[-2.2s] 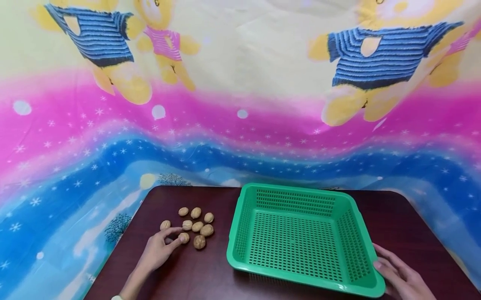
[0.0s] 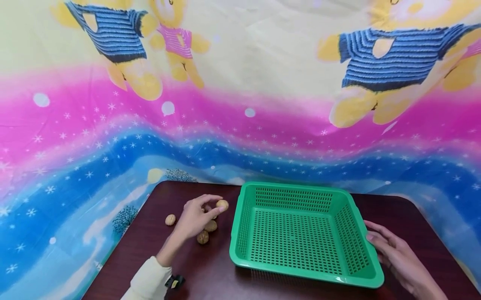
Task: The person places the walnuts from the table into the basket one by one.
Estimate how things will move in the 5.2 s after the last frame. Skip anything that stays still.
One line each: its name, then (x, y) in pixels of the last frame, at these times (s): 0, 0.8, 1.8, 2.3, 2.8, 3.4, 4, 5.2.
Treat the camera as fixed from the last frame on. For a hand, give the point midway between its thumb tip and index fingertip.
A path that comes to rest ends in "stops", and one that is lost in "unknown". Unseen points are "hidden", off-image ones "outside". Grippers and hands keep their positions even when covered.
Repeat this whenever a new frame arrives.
walnut: (222, 205) (272, 209) (277, 219) (319, 265) stops
walnut: (171, 220) (171, 220) (171, 220) (171, 220) (171, 220) (171, 220) (178, 208) (257, 200)
left hand: (226, 205) (278, 210) (284, 220) (273, 208) (197, 197) (174, 215) (181, 206) (261, 201)

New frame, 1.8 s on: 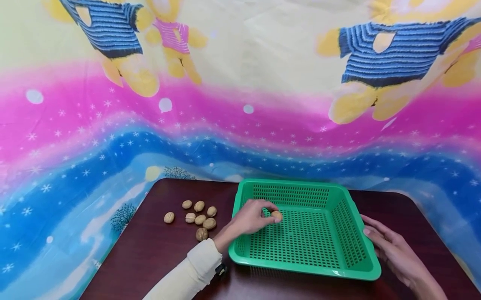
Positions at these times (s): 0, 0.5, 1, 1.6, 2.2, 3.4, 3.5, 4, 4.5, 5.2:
walnut: (277, 217) (319, 262) stops
walnut: (169, 217) (169, 217) (169, 218) (170, 218) (176, 206) (256, 198) (262, 200) (281, 208) (282, 216) (307, 254)
left hand: (283, 217) (272, 205) (196, 195) (173, 213) (179, 204) (260, 198) (266, 200) (285, 209) (289, 218) (287, 215)

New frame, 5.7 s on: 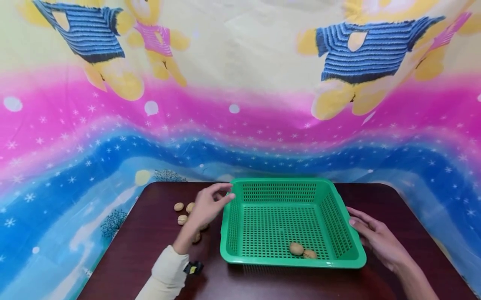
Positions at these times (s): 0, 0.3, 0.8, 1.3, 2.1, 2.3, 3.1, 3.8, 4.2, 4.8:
walnut: (179, 207) (179, 207) (179, 207) (178, 209) (195, 192) (203, 191) (244, 194) (267, 203) (270, 211) (272, 237)
left hand: (236, 192) (196, 190) (179, 198) (180, 208) (199, 191) (207, 190) (248, 194) (272, 206) (276, 212) (273, 209)

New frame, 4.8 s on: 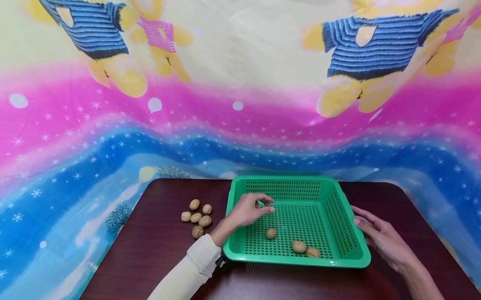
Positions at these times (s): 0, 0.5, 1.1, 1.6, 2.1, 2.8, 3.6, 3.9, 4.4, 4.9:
walnut: (186, 217) (186, 217) (186, 217) (186, 216) (186, 205) (233, 187) (266, 198) (272, 204) (272, 206) (272, 229)
left hand: (276, 207) (230, 191) (191, 205) (189, 215) (189, 204) (236, 187) (272, 198) (278, 204) (277, 206) (273, 201)

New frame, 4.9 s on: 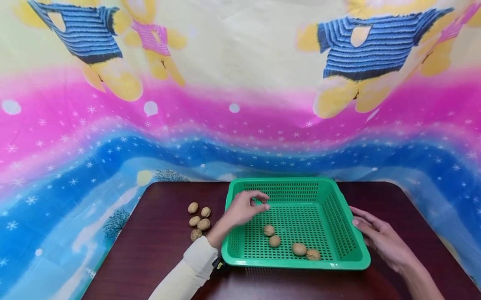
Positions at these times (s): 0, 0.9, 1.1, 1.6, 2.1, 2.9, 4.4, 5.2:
walnut: (193, 208) (193, 208) (193, 208) (193, 208) (192, 207) (216, 191) (277, 222) (277, 222)
left hand: (272, 204) (208, 192) (201, 194) (196, 202) (196, 207) (220, 189) (270, 202) (248, 188)

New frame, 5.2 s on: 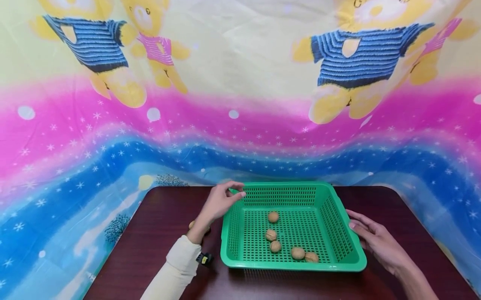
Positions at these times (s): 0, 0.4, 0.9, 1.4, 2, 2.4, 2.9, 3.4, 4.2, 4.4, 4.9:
walnut: (192, 224) (192, 224) (192, 224) (194, 224) (193, 223) (194, 214) (214, 201) (237, 196) (270, 206) (275, 213) (280, 223)
left hand: (247, 191) (215, 195) (199, 210) (196, 223) (194, 224) (196, 214) (218, 200) (241, 195) (275, 207) (280, 213) (285, 225)

